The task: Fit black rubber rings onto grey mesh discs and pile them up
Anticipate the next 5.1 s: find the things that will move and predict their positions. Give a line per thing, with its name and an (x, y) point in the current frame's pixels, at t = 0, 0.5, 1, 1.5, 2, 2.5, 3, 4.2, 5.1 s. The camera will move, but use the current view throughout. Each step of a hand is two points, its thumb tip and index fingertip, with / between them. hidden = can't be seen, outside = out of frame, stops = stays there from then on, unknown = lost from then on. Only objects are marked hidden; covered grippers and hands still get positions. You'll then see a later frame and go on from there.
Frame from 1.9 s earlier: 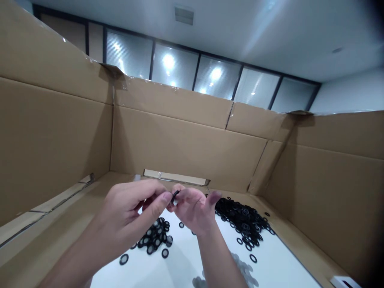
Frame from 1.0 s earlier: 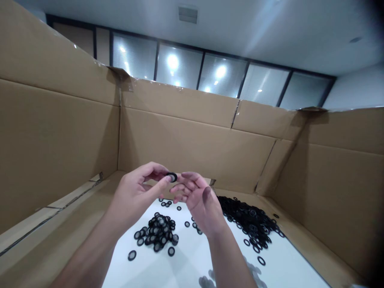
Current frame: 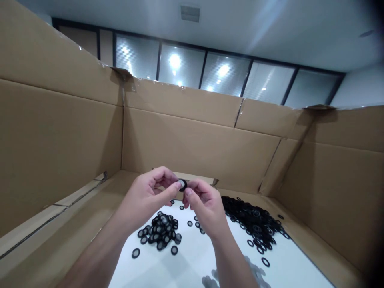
black rubber ring with grey mesh disc: (182, 185) (182, 185) (183, 186) (184, 194) (184, 198) (182, 205) (181, 201) (186, 196) (178, 198)
left hand: (183, 183)/(177, 188) (182, 184)/(178, 189) (183, 184)/(180, 190) (186, 191)/(183, 196) (188, 198)/(183, 203) (186, 206)/(175, 208) (185, 201)/(175, 207) (190, 194)/(182, 201) (183, 199)/(171, 206)
right hand: (185, 189)/(184, 196) (180, 199)/(177, 205) (192, 190)/(185, 192) (190, 194)/(189, 207) (189, 198)/(192, 211) (185, 206)/(191, 222) (186, 199)/(191, 216) (192, 190)/(193, 210) (182, 192)/(189, 210)

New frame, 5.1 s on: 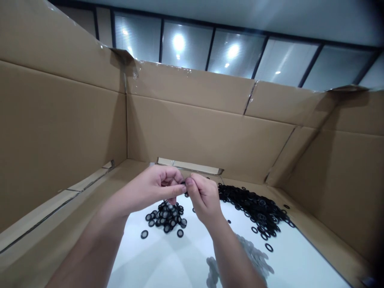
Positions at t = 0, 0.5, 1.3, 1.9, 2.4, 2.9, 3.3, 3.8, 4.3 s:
black rubber ring with grey mesh disc: (184, 185) (202, 179) (200, 179) (196, 182) (195, 183) (196, 184) (202, 184) (185, 193) (194, 186)
left hand: (190, 186)/(177, 193) (206, 181)/(205, 180) (202, 177)/(201, 183) (202, 183)/(197, 187) (200, 185)/(196, 188) (198, 182)/(191, 188) (204, 181)/(201, 186) (193, 199)/(179, 197) (199, 185)/(191, 189)
right hand: (188, 179)/(195, 197) (209, 176)/(204, 192) (207, 171)/(203, 191) (202, 177)/(199, 194) (200, 175)/(202, 195) (204, 177)/(206, 194) (210, 178)/(204, 197) (192, 186)/(198, 205) (202, 181)/(195, 199)

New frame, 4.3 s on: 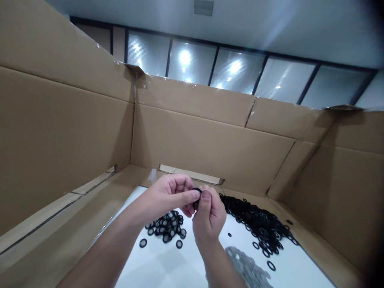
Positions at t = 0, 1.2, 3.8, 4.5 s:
black rubber ring with grey mesh disc: (197, 194) (184, 199) (203, 228) (205, 223)
left hand: (201, 193)/(194, 197) (188, 199)/(178, 201) (198, 228)/(204, 235) (201, 223)/(214, 229)
right hand: (204, 190)/(197, 208) (187, 194)/(193, 210) unknown

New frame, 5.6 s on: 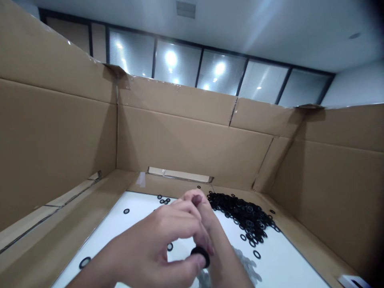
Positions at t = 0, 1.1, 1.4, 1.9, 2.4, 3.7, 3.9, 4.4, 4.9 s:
black rubber ring with grey mesh disc: (200, 258) (187, 235) (191, 250) (175, 179) (184, 195) (182, 194) (181, 194) (196, 228) (187, 198)
left hand: (191, 251)/(197, 259) (183, 236)/(203, 244) (191, 248)/(193, 254) (179, 176)/(175, 187) (187, 193)/(183, 200) (184, 190)/(175, 199) (182, 193)/(180, 199) (196, 233)/(200, 234) (184, 199)/(191, 198)
right hand: (201, 197)/(193, 217) (202, 195)/(196, 215) (201, 187)/(198, 212) (213, 174)/(198, 200) (189, 184)/(193, 205) (211, 183)/(202, 198) (236, 196)/(212, 218) (217, 205)/(188, 226) (218, 191)/(197, 231)

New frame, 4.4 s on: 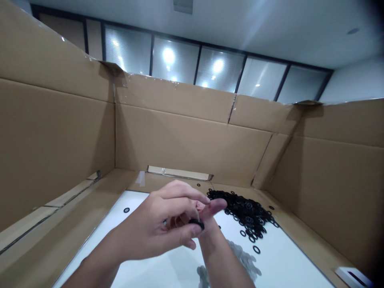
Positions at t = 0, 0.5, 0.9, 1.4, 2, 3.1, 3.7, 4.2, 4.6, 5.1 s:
black rubber ring with grey mesh disc: (196, 224) (187, 196) (173, 190) (172, 196) (169, 195) (163, 197) (163, 195) (163, 192) (162, 196) (160, 194)
left hand: (197, 229)/(200, 230) (184, 197)/(191, 195) (172, 182)/(177, 194) (191, 203)/(179, 203) (173, 208)/(174, 205) (168, 210)/(163, 204) (174, 205)/(164, 203) (172, 202)/(166, 199) (170, 210)/(163, 204) (170, 206)/(160, 200)
right hand: (217, 201)/(189, 223) (218, 188)/(198, 228) (214, 186)/(195, 227) (200, 189)/(187, 226) (179, 197)/(183, 222) (173, 204)/(183, 230) (181, 198)/(187, 228) (177, 196)/(184, 225) (176, 201)/(186, 231) (174, 198)/(186, 229)

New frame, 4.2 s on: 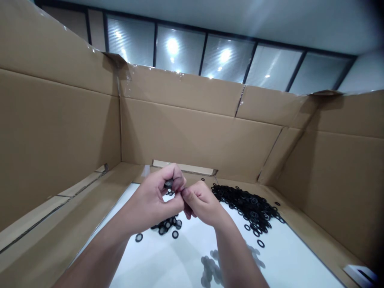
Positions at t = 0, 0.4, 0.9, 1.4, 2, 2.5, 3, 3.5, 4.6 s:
black rubber ring with grey mesh disc: (169, 184) (168, 188) (166, 186) (173, 191) (180, 201) (180, 199) (175, 196) (174, 200) (175, 205)
left hand: (177, 195)/(172, 191) (176, 202)/(169, 195) (176, 198)/(166, 192) (185, 196)/(176, 198) (194, 198)/(184, 206) (192, 197)/(182, 206) (181, 200)/(174, 204) (189, 211)/(176, 216) (189, 209)/(173, 214)
right hand: (183, 188)/(190, 217) (181, 193)/(192, 222) (180, 190)/(192, 220) (220, 183)/(209, 217) (215, 179)/(204, 216) (208, 182)/(197, 215) (196, 189)/(194, 212) unknown

